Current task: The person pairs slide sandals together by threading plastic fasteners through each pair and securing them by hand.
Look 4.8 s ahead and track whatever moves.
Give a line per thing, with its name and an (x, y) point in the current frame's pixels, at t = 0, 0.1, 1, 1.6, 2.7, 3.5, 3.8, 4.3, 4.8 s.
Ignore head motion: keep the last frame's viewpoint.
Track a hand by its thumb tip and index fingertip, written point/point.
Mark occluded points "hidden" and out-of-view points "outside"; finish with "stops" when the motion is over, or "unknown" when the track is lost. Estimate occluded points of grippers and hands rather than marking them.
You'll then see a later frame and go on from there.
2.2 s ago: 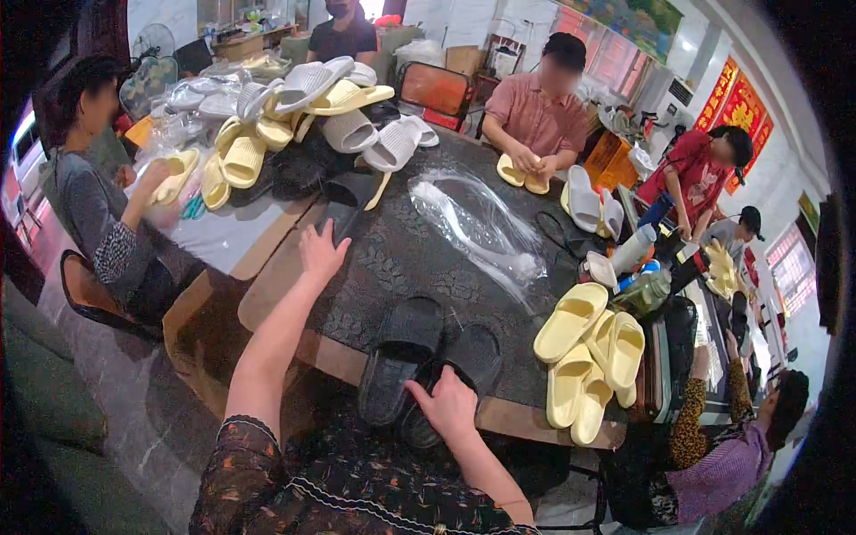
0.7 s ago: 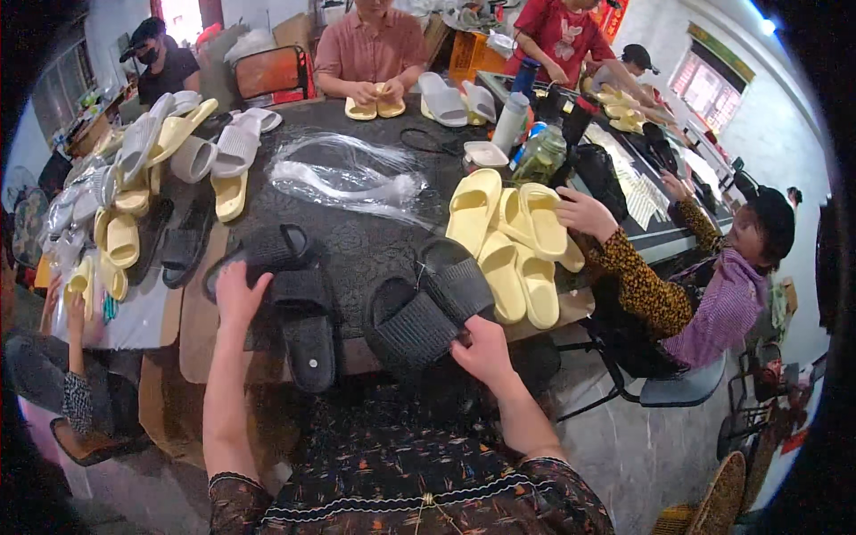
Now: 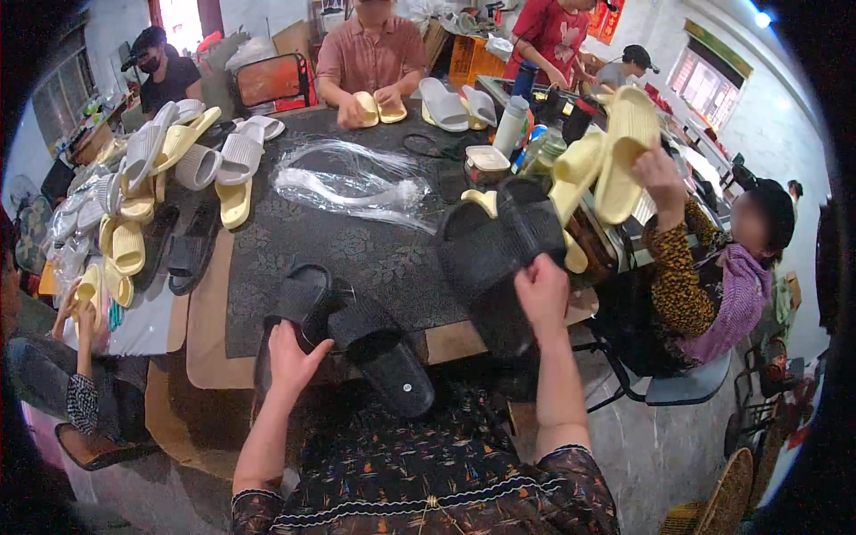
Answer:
pair of black slide sandals: (499, 257) (523, 240) (547, 237) stops
black slide sandal: (294, 321) (299, 321) (312, 327) (348, 357) stops
black slide sandal with white sticker: (381, 354) (388, 354) (405, 336) (400, 331) (400, 347) stops
thin clear plastic fastener: hidden hidden (359, 292) (363, 278) (358, 254) (358, 262) (357, 261) (357, 264) (357, 268)
left hand: (329, 341)/(295, 323) (333, 340)/(298, 323) (341, 333)/(319, 329) (357, 331)/(348, 313) (353, 260)/(351, 259) (353, 261)/(353, 260) (351, 264)/(352, 262) (353, 268)/(352, 271) (357, 273)/(355, 276)
right hand: (520, 270)/(534, 275) (539, 238)/(553, 246) (414, 314)/(413, 282) (417, 322)/(423, 282) (364, 255)/(364, 251) (363, 261)/(363, 264) (362, 263)/(362, 264) stops

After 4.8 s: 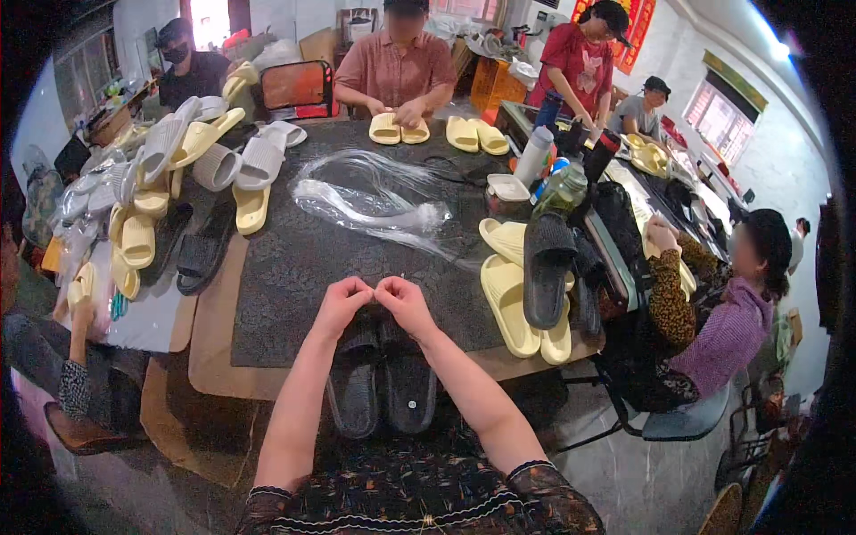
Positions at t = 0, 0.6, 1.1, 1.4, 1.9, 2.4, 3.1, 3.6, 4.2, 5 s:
black slide sandal with white sticker: (409, 370) (409, 370) (409, 370) (409, 370) (409, 370) (409, 370) (409, 370) (409, 370) (409, 370) (412, 351)
yellow slide sandal: hidden (190, 306) (190, 306) (190, 306) (190, 306) (190, 306) (190, 306) (190, 306) (190, 306) (204, 295)
thin clear plastic fastener: (373, 290) (375, 283) (374, 284) (377, 285) (379, 278) (381, 277) (371, 282) (380, 277) (377, 275) (369, 349)
left hand: (371, 294)/(369, 297) (368, 285)/(369, 285) (369, 286)/(369, 285) (373, 287)/(373, 286) (371, 280)/(373, 280) (372, 279)/(371, 276) (365, 284)/(365, 283) (369, 277)/(369, 275) (365, 274)/(366, 274) (208, 274)/(186, 278)
right hand: (377, 290)/(377, 292) (380, 283)/(380, 284) (381, 282)/(382, 282) (384, 282)/(383, 283) (393, 276)/(392, 278) (396, 273)/(394, 274) (377, 281)/(376, 282) (391, 273)/(389, 273) (391, 273)/(392, 274) (367, 359)/(397, 344)

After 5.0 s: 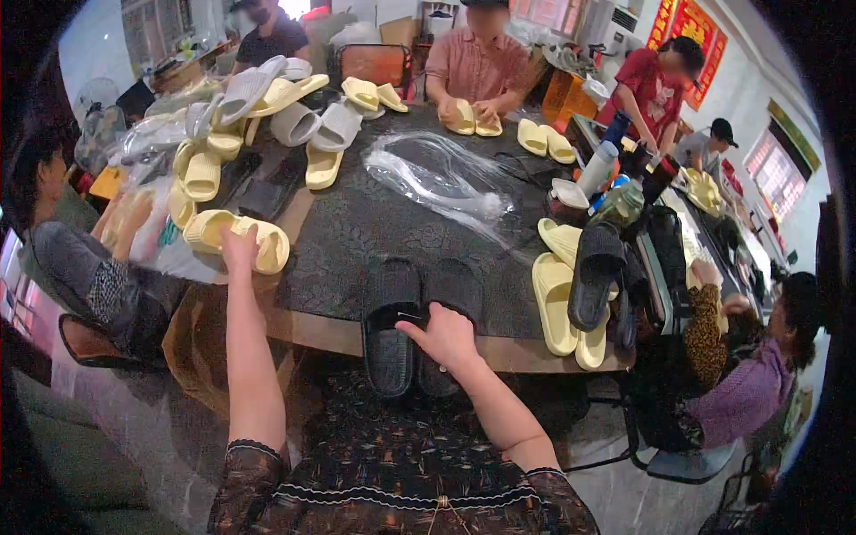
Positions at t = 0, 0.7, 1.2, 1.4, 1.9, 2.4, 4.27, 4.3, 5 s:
black slide sandal: (391, 326) (592, 259) (610, 247) (627, 256) stops
black slide sandal with white sticker: (449, 325) (640, 266) (648, 254) (654, 260) stops
yellow slide sandal: (217, 234) (357, 278) (385, 288) (364, 285) (370, 301) (393, 310) (394, 321) stops
yellow slide sandal: (250, 243) (402, 262) (425, 302) (424, 302) (445, 296) (446, 317) (470, 313) stops
left hand: (257, 225)/(233, 227) (356, 281)/(345, 278) (380, 294)/(366, 255) (380, 291)/(355, 260) (386, 302)/(356, 279) (396, 295)/(412, 265) (400, 269)/(393, 271) stops
right hand: (404, 326)/(435, 318) (618, 252)/(633, 260) (631, 238)/(645, 236) (527, 268)/(535, 259) (447, 304)/(459, 275) (462, 293)/(459, 283) (405, 301)/(409, 306) stops

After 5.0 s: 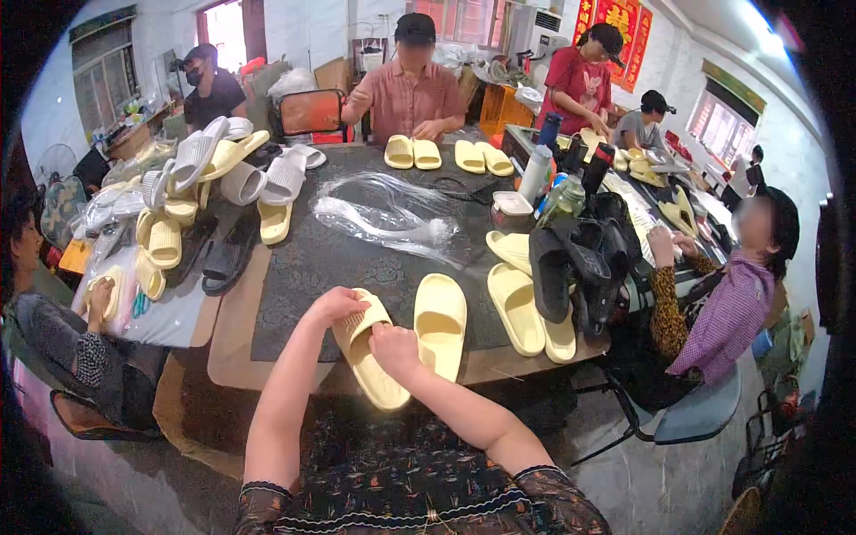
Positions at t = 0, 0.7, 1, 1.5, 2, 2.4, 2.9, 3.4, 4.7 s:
yellow slide sandal: (439, 332) (439, 332) (439, 332) (439, 332) (438, 338) (434, 331) (440, 339) (420, 362) (421, 354)
thin clear plastic fastener: hidden (360, 298) (353, 295) (355, 292) (408, 308) (428, 282) (432, 291) hidden (392, 274)
left hand: (370, 307)/(363, 309) (356, 293)/(354, 290) (345, 291)/(345, 289) (349, 290)/(347, 288) (393, 254)/(394, 252) (423, 282)/(423, 277) (429, 294)/(427, 288) (426, 306)/(416, 309) (385, 266)/(390, 266)
right hand: (374, 336)/(380, 338) (375, 335)/(381, 340) (444, 344)/(445, 343) (483, 327)/(479, 330) (419, 326)/(413, 330) (428, 325)/(426, 324) (448, 333)/(448, 340) (409, 339)/(411, 339) (392, 277)/(389, 278)

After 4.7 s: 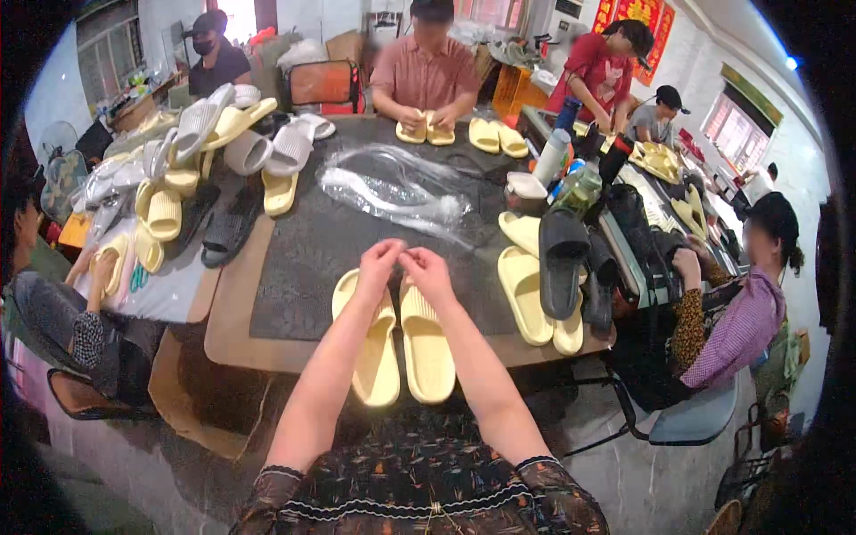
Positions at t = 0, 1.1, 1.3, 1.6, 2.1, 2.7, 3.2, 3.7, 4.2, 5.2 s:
right hand: (404, 253)/(401, 254) (415, 252)/(415, 249) (430, 246)/(429, 243) (413, 251)/(408, 248) (408, 256)/(409, 256) stops

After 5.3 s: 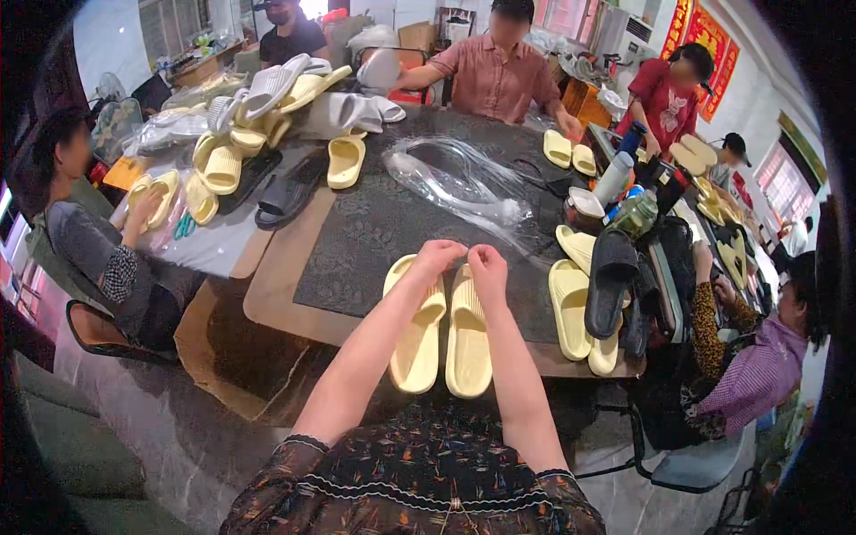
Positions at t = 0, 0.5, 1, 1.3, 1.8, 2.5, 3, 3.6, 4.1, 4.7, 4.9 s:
left hand: (465, 248)/(466, 251) (464, 245)/(466, 246) (466, 244)/(468, 242) (409, 318)/(412, 321) (337, 380)/(337, 379) (382, 349)/(383, 350) (401, 337)/(403, 338) (412, 319)/(415, 320) (411, 303)/(415, 304) (405, 293)/(409, 294) (386, 309)/(391, 308)

